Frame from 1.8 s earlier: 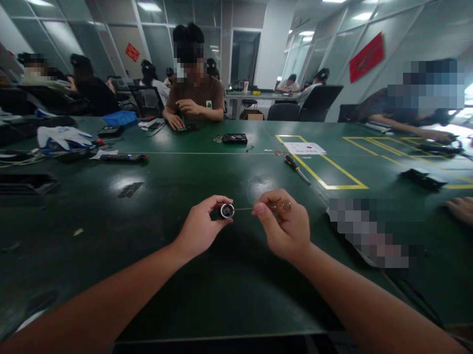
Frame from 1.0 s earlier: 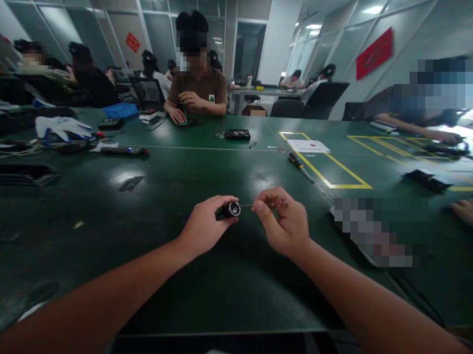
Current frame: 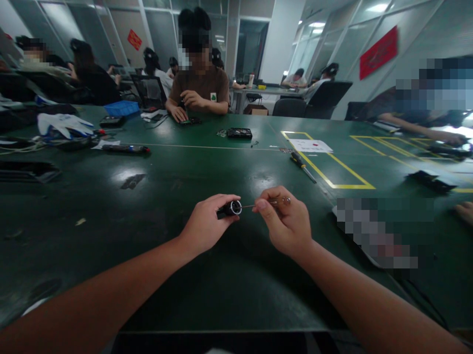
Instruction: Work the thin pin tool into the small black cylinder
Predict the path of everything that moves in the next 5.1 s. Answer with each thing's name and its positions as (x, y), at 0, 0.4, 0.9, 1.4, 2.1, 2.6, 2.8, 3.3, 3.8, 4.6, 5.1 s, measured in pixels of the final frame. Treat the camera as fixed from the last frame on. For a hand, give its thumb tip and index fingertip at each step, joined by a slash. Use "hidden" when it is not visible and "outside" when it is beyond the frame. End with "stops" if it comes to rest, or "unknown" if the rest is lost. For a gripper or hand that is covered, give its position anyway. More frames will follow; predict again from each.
small black cylinder with silver rim: (231, 208) (230, 208) (229, 206) (228, 205) (227, 202) (226, 201) (226, 201) (226, 200) (224, 201) (223, 200) (222, 198)
thin pin tool with amber handle: (265, 204) (265, 202) (262, 206) (260, 193) (261, 195) (260, 193) (259, 193) (259, 195) (258, 198) (256, 191) (255, 193)
left hand: (235, 217)/(240, 199) (234, 216)/(241, 198) (234, 215)/(238, 195) (230, 212)/(236, 195) (228, 210)/(233, 192) (226, 207)/(231, 192) (227, 208)/(231, 193) (227, 208)/(230, 193) (226, 207)/(229, 193) (224, 207)/(227, 193) (224, 206)/(225, 193)
right hand: (257, 200)/(259, 206) (257, 199)/(258, 204) (252, 203)/(253, 207) (259, 185)/(259, 190) (258, 190)/(257, 193) (263, 184)/(262, 189) (261, 184)/(261, 189) (253, 191)/(252, 194) (255, 193)/(254, 197) (258, 184)/(257, 188) (258, 187)/(258, 189)

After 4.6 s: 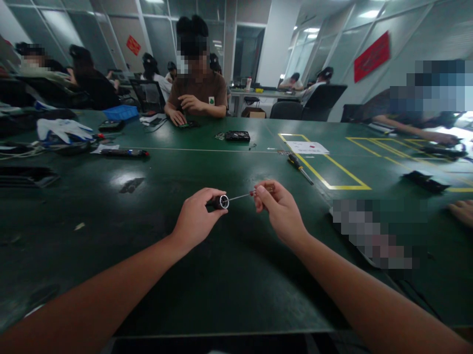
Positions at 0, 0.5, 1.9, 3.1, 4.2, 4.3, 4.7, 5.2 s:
right hand: (255, 187)/(255, 190) (255, 189)/(255, 192) (258, 188)/(258, 191) (253, 191)/(253, 194) (248, 196)/(245, 197) stops

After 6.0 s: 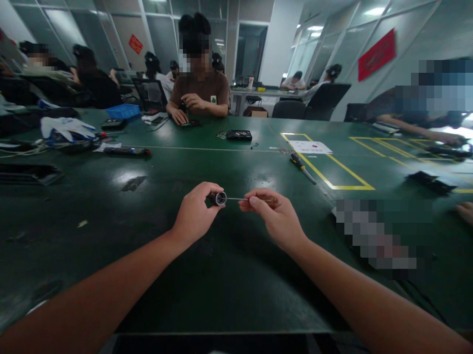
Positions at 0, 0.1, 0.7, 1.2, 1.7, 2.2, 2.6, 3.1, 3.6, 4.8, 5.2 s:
right hand: (248, 199)/(246, 199) (246, 201)/(244, 199) (247, 200)/(244, 199) (249, 199)/(245, 199) (245, 203)/(241, 203) (248, 201)/(251, 198) (248, 200)/(246, 197) (255, 192)/(252, 193) (253, 195)/(250, 194) (255, 193)/(253, 193) (260, 189)/(256, 191)

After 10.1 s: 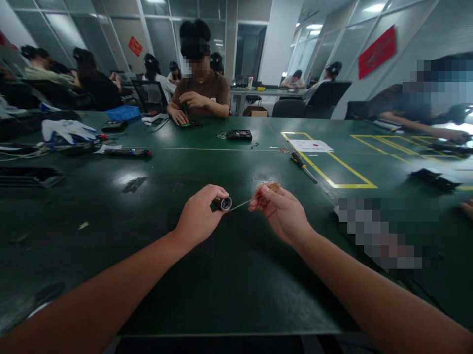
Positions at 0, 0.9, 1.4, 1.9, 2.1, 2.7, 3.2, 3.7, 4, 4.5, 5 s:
thin pin tool with amber handle: (256, 199) (256, 196) (258, 194) (252, 208) (254, 201) (253, 200) (254, 202) (253, 204) (249, 209) (249, 206) (251, 205)
right hand: (261, 185)/(259, 192) (258, 190)/(256, 193) (263, 188)/(260, 191) (248, 211)/(243, 208) (250, 201)/(247, 201) (251, 202)/(248, 201) (253, 201)/(251, 202) (248, 206)/(245, 206) (243, 212)/(238, 211) (246, 208)/(243, 208) (247, 207)/(243, 207)

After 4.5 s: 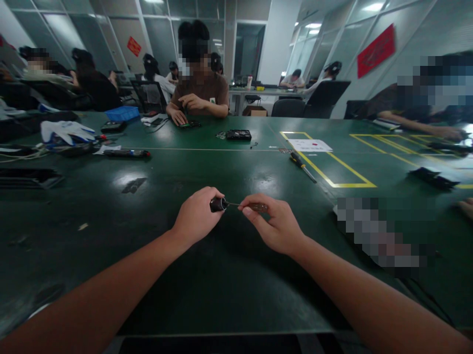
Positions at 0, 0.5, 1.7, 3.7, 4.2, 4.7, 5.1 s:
small black cylinder with silver rim: (219, 205) (218, 204) hidden hidden hidden hidden (219, 188)
thin pin tool with amber handle: (248, 206) (249, 205) (254, 199) (254, 199) (255, 198) (258, 198) (260, 206)
left hand: (220, 209)/(223, 200) (219, 207)/(222, 199) (234, 222)/(231, 222) unknown
right hand: (245, 208)/(241, 207) (245, 207)/(242, 207) (253, 199)/(250, 198) (251, 198)/(248, 199) (252, 197)/(250, 197) (255, 192)/(253, 196) (255, 194)/(257, 205)

